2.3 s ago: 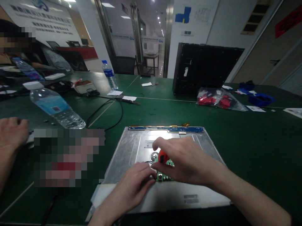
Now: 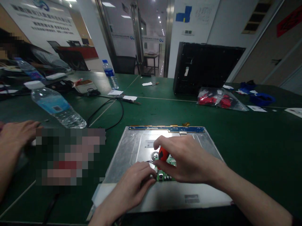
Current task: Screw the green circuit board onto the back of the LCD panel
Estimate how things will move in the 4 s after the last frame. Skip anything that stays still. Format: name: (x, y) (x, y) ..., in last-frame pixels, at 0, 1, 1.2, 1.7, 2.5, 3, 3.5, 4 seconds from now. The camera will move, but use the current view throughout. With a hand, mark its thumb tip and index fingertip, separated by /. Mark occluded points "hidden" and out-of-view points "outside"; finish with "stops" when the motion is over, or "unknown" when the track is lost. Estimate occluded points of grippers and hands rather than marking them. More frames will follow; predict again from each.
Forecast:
orange and black screwdriver: (163, 156) (173, 145) (179, 140) (218, 158) (208, 163) (206, 162) (204, 156) (194, 127)
silver LCD panel with green circuit board: (166, 164) (166, 164) (166, 164) (166, 164) (165, 159) (166, 158) (162, 157) (160, 155)
left hand: (152, 180)/(157, 180) (151, 179)/(156, 181) (151, 178)/(156, 181) (138, 170)/(142, 153) (142, 142)/(140, 143) (155, 140)/(154, 141) (157, 137)/(156, 140) (174, 146)/(174, 147)
right hand: (158, 163)/(156, 153) (165, 150)/(167, 140) (174, 141)/(178, 131) (206, 136)/(214, 146) (202, 143)/(207, 152) (201, 142)/(206, 152) (200, 136)/(203, 145) (189, 108)/(193, 112)

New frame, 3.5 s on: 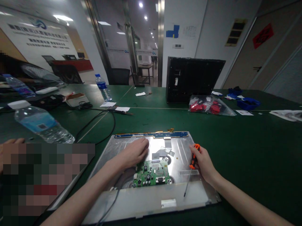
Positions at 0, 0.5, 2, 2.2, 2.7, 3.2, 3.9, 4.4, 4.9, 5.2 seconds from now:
orange and black screwdriver: (193, 165) (179, 138) (177, 135) (177, 134) (175, 135) (169, 139) (168, 139) stops
left hand: (148, 149)/(147, 152) (165, 158)/(165, 158) (165, 159)/(166, 160) (165, 158)/(166, 160) (164, 159)/(166, 160) stops
right hand: (188, 145)/(192, 154) (172, 120)/(178, 123) (170, 121)/(176, 125) (170, 123)/(176, 125) (167, 126)/(174, 128) (161, 136)/(169, 136) (161, 138)/(163, 129) (165, 142)/(161, 136) (167, 142)/(162, 134) (165, 144)/(164, 137)

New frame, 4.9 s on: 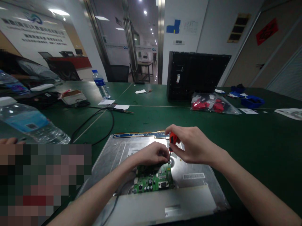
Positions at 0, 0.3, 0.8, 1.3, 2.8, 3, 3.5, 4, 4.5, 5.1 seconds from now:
right hand: (172, 145)/(166, 136) (169, 147)/(169, 139) (170, 146)/(170, 139) (169, 148)/(170, 140) (170, 146)/(170, 140) (171, 149)/(169, 141) (170, 147)/(170, 141) (173, 147)/(169, 140) (174, 149)/(168, 140) (170, 147)/(172, 141)

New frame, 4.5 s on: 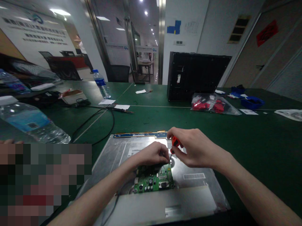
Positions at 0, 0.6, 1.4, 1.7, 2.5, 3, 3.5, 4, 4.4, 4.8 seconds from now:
right hand: (174, 149)/(169, 140) (170, 146)/(172, 140) (174, 146)/(170, 140) (173, 149)/(171, 141) (171, 148)/(175, 144) (170, 150)/(175, 143) (171, 148)/(176, 144) (172, 149)/(176, 143) (170, 148)/(172, 142) (172, 148)/(170, 144)

